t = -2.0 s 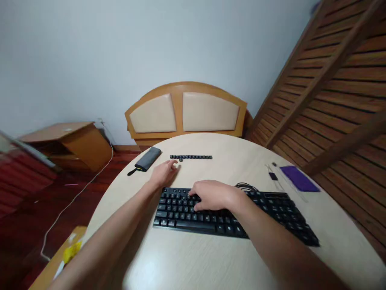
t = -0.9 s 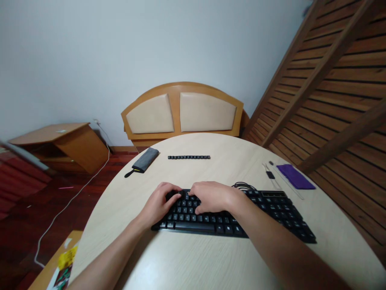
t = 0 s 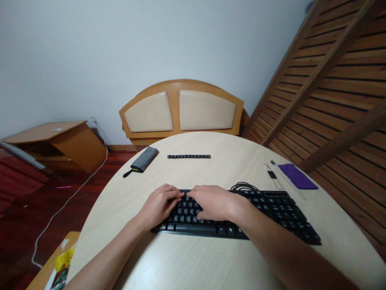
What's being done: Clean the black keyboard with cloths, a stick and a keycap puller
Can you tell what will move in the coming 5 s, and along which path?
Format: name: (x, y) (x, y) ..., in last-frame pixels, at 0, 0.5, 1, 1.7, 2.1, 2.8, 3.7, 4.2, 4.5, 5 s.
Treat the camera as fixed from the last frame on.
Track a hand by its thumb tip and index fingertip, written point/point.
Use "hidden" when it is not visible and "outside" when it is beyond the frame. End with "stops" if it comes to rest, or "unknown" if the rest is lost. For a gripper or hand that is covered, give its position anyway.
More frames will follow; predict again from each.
black keyboard: (232, 215) (232, 215) (231, 215) (229, 215) (213, 210) (207, 210) (202, 201) stops
black keycap: (209, 156) (209, 156) (209, 156) (209, 156) (209, 156) (209, 156) (213, 160) (217, 174) (215, 180) (214, 181)
left hand: (180, 198)/(186, 199) (180, 198)/(184, 197) (181, 198)/(184, 198) (179, 198)/(183, 198) (168, 195)/(169, 196) (198, 221)/(200, 194) (202, 207)/(200, 183) (211, 193)/(208, 181) (212, 195)/(211, 183) (212, 195)/(211, 183)
right hand: (200, 217)/(188, 198) (199, 219)/(185, 200) (194, 221)/(183, 201) (199, 216)/(189, 199) (215, 180)/(211, 171) (210, 167)/(208, 157) (213, 161)/(212, 160) (218, 175)/(216, 176) (218, 181)/(216, 182) (218, 183)/(216, 182)

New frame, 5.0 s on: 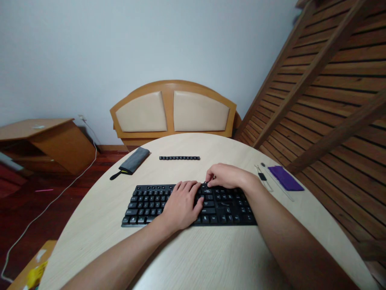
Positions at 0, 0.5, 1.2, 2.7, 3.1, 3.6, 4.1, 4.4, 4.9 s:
black keycap: (198, 158) (198, 158) (198, 158) (198, 158) (198, 158) (199, 161) (203, 183) stops
right hand: (210, 186)/(207, 185) (213, 186)/(208, 185) (211, 186)/(208, 183) (211, 186)/(210, 185) (204, 164)/(202, 157) (201, 163)/(201, 161) (205, 185)/(203, 185) stops

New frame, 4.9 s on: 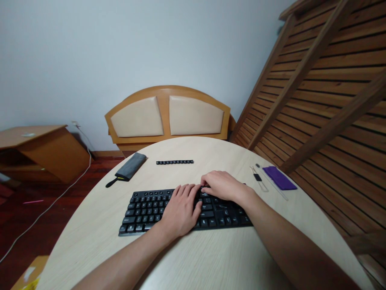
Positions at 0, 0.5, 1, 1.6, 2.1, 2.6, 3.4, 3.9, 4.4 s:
black keycap: (192, 162) (192, 162) (192, 162) (192, 162) (192, 162) (192, 162) (197, 171) (196, 186) (196, 187)
left hand: (201, 202)/(202, 187) (201, 202)/(203, 189) (200, 202)/(203, 189) (205, 204)/(202, 191) (202, 201)/(201, 190) (190, 168)/(192, 165) (196, 171)/(197, 170) (194, 187)/(196, 184) (195, 188)/(198, 187)
right hand: (203, 189)/(202, 187) (209, 190)/(204, 188) (211, 191)/(203, 187) stops

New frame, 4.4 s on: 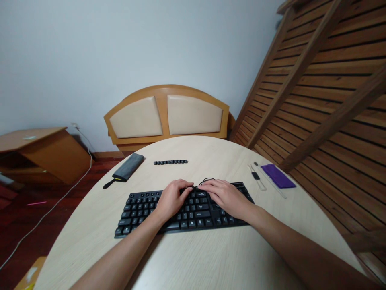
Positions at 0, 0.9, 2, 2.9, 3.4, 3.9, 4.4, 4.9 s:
black keycap: (186, 161) (186, 161) (186, 161) (186, 161) (185, 162) (185, 164) (185, 165) (186, 178)
left hand: (191, 188)/(195, 187) (191, 189)/(194, 186) (192, 189)/(194, 189) (183, 168)/(185, 162) (186, 163)/(188, 163) (179, 162)/(185, 158) (182, 166)/(186, 166) (185, 181)/(183, 179)

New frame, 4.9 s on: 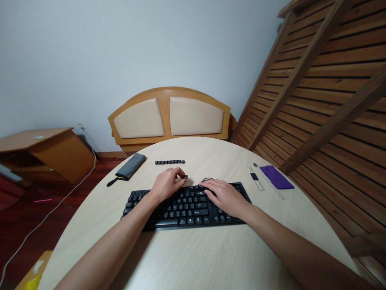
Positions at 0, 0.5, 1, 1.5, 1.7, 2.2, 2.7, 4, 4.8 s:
black keyboard: (187, 208) (187, 208) (187, 208) (187, 208) (187, 208) (187, 208) (187, 208) (201, 206) (203, 206)
black keycap: (186, 177) (185, 186) (186, 185) (186, 186) (187, 187) (187, 188) hidden hidden hidden
black keycap: (183, 162) (183, 162) (183, 162) (183, 162) (183, 162) (183, 162) (183, 162) (183, 162) (190, 179)
left hand: (185, 180)/(183, 178) (186, 189)/(186, 187) (185, 187)/(186, 187) (185, 189)/(186, 187) (186, 190)/(188, 190) (186, 189)/(188, 190) (186, 189)/(189, 190) (180, 164)/(183, 159) (190, 181)/(192, 180)
right hand: (206, 191)/(198, 186) (205, 191)/(198, 186) (206, 191)/(198, 186) (206, 191)/(198, 186) (206, 191)/(198, 186) (206, 191)/(198, 186) (206, 191)/(198, 186) (222, 189)/(211, 186) (220, 189)/(210, 186)

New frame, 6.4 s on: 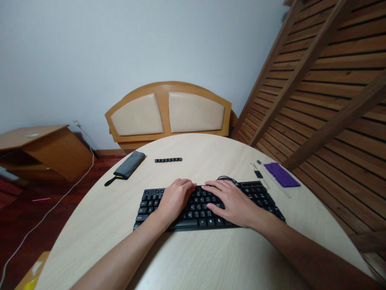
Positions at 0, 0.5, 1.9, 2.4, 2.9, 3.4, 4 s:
black keycap: (180, 160) (180, 160) (180, 160) (180, 160) (180, 160) (183, 163) (188, 184)
left hand: (194, 188)/(197, 189) (195, 188)/(197, 189) (193, 190)/(196, 188) (192, 184)/(193, 185) (178, 164)/(181, 159) (181, 164)/(184, 164) (185, 187)/(189, 183)

